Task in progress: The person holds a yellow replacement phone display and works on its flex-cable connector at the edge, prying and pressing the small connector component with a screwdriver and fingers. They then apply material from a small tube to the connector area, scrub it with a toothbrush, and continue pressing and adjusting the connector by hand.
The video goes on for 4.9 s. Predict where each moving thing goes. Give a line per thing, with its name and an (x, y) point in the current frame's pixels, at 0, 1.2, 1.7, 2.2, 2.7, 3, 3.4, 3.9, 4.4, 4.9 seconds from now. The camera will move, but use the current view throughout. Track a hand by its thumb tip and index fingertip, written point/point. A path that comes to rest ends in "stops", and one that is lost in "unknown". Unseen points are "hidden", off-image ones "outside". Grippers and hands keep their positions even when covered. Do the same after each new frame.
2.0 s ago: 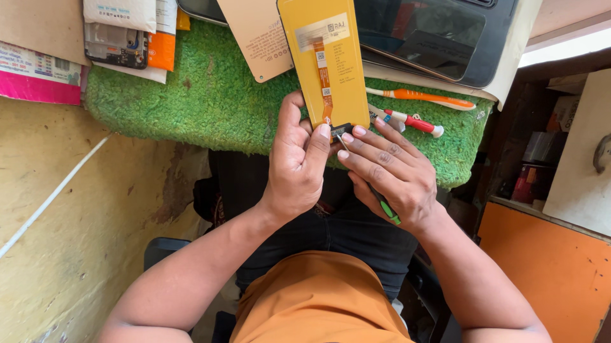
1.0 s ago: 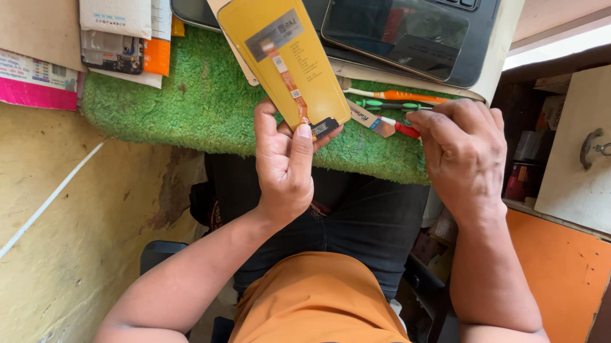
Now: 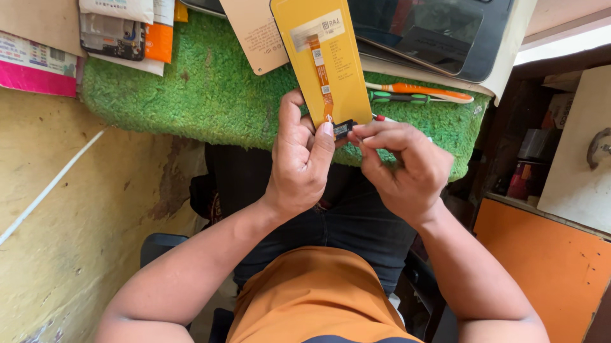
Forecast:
yellow phone display: (321, 59) (313, 66) (312, 66) (313, 66) (298, 72) stops
left hand: (329, 126)/(321, 94) (325, 126)/(312, 90) (328, 128)/(315, 93) (329, 127)/(315, 93) (325, 133)/(302, 93) (325, 133)/(303, 92) (326, 132)/(303, 91) (326, 133)/(306, 100) (327, 134)/(307, 96) (327, 131)/(301, 89)
right hand: (364, 144)/(373, 141) (355, 137)/(357, 131) stops

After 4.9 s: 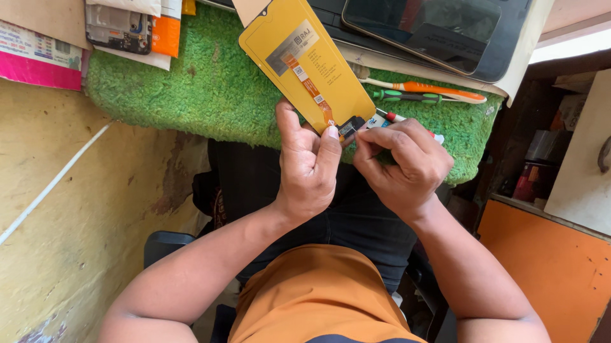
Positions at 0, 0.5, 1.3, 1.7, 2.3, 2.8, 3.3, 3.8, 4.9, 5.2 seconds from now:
left hand: (334, 129)/(309, 86) (333, 132)/(310, 89) (334, 132)/(315, 94) (334, 133)/(315, 95) (335, 132)/(316, 99) (335, 133)/(317, 98) (337, 134)/(317, 99) (337, 136)/(313, 96) (338, 137)/(317, 103) (338, 135)/(315, 101)

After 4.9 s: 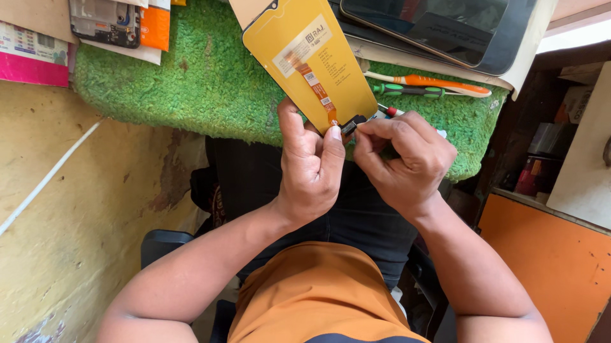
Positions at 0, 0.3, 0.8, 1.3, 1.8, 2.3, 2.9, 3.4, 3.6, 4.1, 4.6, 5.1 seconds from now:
yellow phone display: (309, 65) (309, 65) (319, 71) (376, 137) (376, 135) (361, 117) (341, 98) (320, 89) (329, 96) (329, 104) (324, 117) (317, 115)
left hand: (337, 132)/(316, 97) (337, 131)/(313, 96) (333, 129)/(316, 86) (366, 142)/(371, 115) (365, 144)/(364, 123) (358, 137)/(362, 97) (339, 128)/(335, 102) (323, 119)/(322, 98) (331, 126)/(332, 103) (335, 132)/(337, 117) (341, 136)/(334, 93) (339, 130)/(332, 104)
right hand: (361, 129)/(366, 123) (360, 136)/(365, 132) (374, 133)/(368, 129) (401, 129)/(406, 115) (381, 139)/(388, 137) (366, 154)/(365, 149) (373, 140)/(378, 139) (422, 105)/(423, 100) (381, 152)/(390, 143) (357, 154)/(358, 134) (364, 156)/(358, 134) (436, 118)/(442, 112)

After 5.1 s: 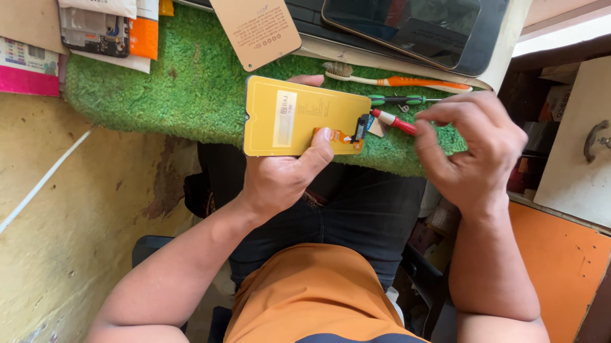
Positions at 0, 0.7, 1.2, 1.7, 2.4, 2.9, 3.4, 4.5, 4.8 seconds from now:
yellow phone display: (305, 118) (289, 112) (311, 120) stops
flat metal pry tool with label: (374, 126) (372, 121) (432, 142) (389, 171) (388, 169) (388, 168) (388, 170) (393, 163) (391, 163)
left hand: (327, 132)/(319, 107) (310, 123)/(298, 91) (331, 138)/(321, 106) (330, 140)/(323, 102) (333, 142)/(326, 98) (336, 139)/(332, 89) (333, 140)/(328, 93) (332, 137)/(324, 95) (331, 139)/(324, 97)
right hand: (421, 119)/(426, 113) (370, 133)/(381, 119) (394, 153)/(414, 133) (353, 168)/(360, 156) (357, 168)/(362, 156) (356, 168)/(362, 159) (355, 172)/(361, 160) (356, 161)/(365, 144) (356, 159)/(365, 146)

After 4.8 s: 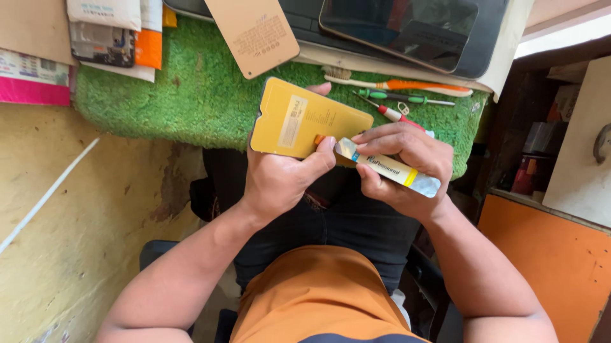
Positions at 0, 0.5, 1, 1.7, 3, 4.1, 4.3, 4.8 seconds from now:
flat metal pry tool with label: (388, 168) (386, 171) (385, 170) (385, 170) (385, 169) (379, 184) stops
right hand: (357, 163)/(366, 149) (356, 166)/(364, 151) (354, 165)/(364, 150) (355, 165)/(364, 151) (362, 160)/(358, 152) (352, 185)/(351, 176) (352, 186)/(351, 178) (351, 182)/(350, 170)

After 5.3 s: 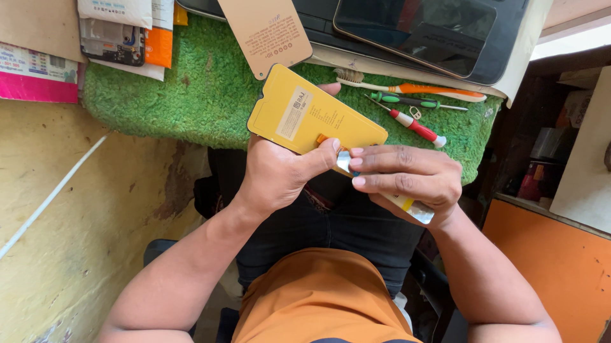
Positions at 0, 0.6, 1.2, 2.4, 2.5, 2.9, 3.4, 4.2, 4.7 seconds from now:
flat metal pry tool with label: (387, 190) (387, 189) (387, 188) (427, 177) (482, 152) (379, 120) stops
orange and white toothbrush: (411, 89) (411, 89) (411, 89) (411, 89) (411, 89) (411, 89) (420, 93) (419, 128) (414, 137)
left hand: (336, 144)/(328, 98) (335, 145)/(329, 100) (336, 144)/(330, 99) (337, 141)/(330, 100) (335, 143)/(328, 100) (336, 145)/(329, 101) (336, 142)/(329, 98) (329, 131)/(315, 86) (329, 131)/(316, 86)
right hand: (360, 187)/(358, 178) (362, 184)/(360, 174) (362, 184)/(360, 174) (385, 159)/(388, 155) (442, 142)/(445, 125) (415, 108)/(424, 94) (444, 96)/(449, 93) (427, 127)/(428, 111) (421, 133)/(418, 118)

